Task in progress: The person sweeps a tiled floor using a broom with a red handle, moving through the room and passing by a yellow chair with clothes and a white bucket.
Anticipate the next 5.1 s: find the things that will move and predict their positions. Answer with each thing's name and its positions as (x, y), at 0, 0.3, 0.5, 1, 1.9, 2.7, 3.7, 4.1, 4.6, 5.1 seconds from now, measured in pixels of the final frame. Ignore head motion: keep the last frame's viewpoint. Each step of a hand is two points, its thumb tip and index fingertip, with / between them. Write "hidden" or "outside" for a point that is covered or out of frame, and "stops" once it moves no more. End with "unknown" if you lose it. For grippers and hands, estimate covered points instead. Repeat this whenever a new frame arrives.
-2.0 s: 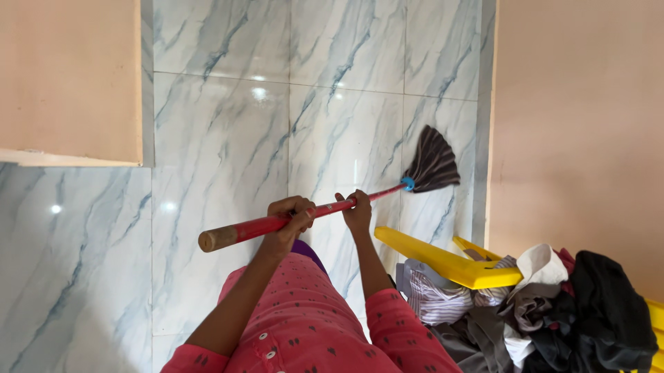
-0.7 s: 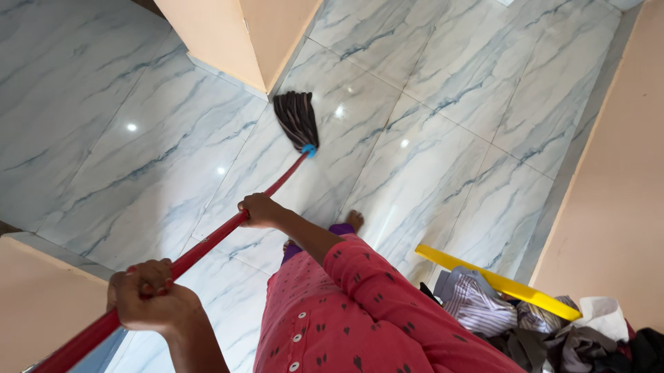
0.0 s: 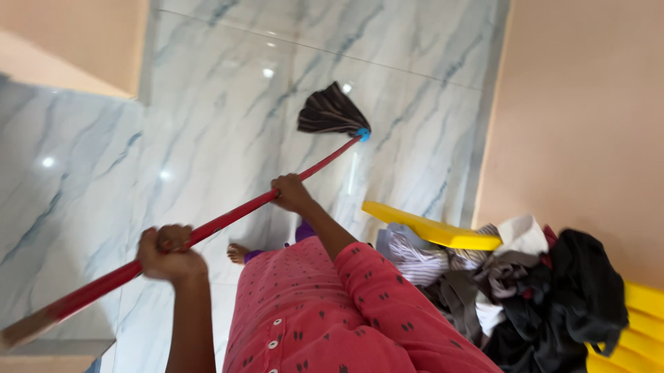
red-handled mop with dark strings: (272, 196) (374, 175) (400, 189) (310, 205) outside (253, 268) (56, 348) outside outside outside
left hand: (152, 231)/(161, 252) (329, 165)/(330, 179) (378, 175)/(372, 187) (242, 242)/(237, 261) outside (114, 326)/(130, 339) outside outside outside outside
right hand: (271, 199)/(278, 194) (369, 177)/(375, 176) (392, 188)/(399, 189) (301, 198)/(312, 201) (102, 352)/(105, 343) (266, 252)/(275, 250) (101, 293)/(127, 285) outside outside outside

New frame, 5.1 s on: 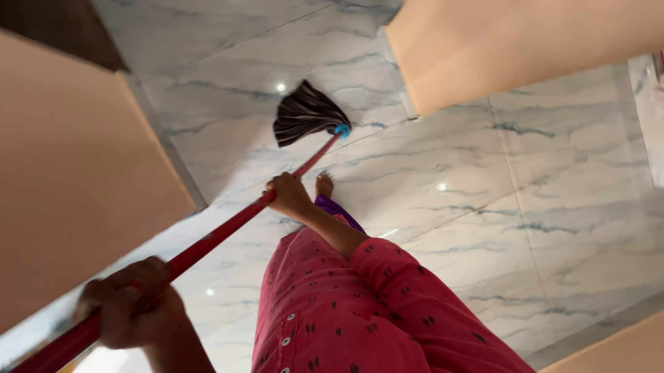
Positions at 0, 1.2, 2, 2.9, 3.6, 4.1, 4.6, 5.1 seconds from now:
red-handled mop with dark strings: (268, 198) outside (223, 5) outside outside outside outside outside
left hand: (129, 290)/(125, 307) outside outside outside outside outside outside outside
right hand: (266, 196)/(276, 201) outside (236, 48)/(240, 45) outside outside outside outside outside

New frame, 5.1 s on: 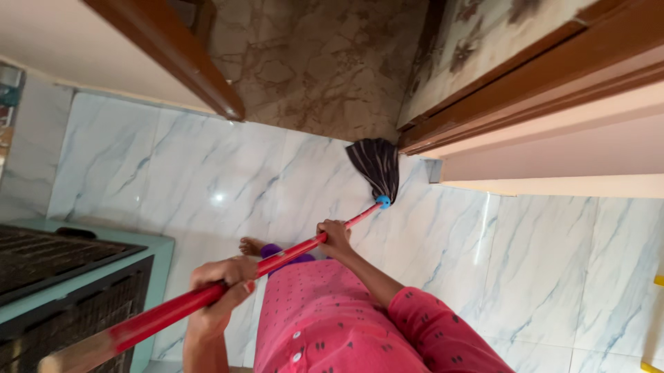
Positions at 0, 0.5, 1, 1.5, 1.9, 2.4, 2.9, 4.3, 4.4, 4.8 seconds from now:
red-handled mop with dark strings: (317, 239) (172, 209) (132, 272) (252, 241) (331, 261) (199, 265) outside outside outside outside
left hand: (242, 286)/(228, 294) outside outside (67, 300)/(78, 311) (262, 259)/(256, 274) (57, 326)/(48, 341) outside outside outside outside
right hand: (320, 239)/(321, 238) (207, 213)/(208, 206) (144, 280)/(154, 272) (257, 236)/(263, 234) (336, 253)/(345, 251) (227, 248)/(238, 251) (54, 247)/(56, 240) (7, 161)/(19, 156) (25, 172)/(37, 165) (66, 196)/(77, 190)

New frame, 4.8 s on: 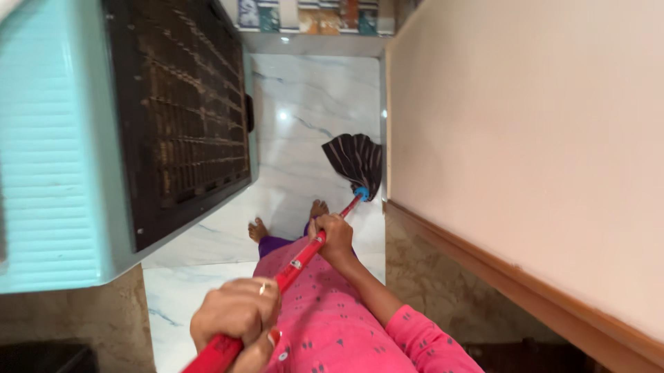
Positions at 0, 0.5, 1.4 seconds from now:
red-handled mop with dark strings: (315, 243) (244, 193) (266, 190)
left hand: (274, 332)/(234, 337) (220, 325)/(194, 359) (273, 302)/(252, 326)
right hand: (312, 218)/(321, 230) (247, 184)/(256, 183) (262, 172)/(269, 174)

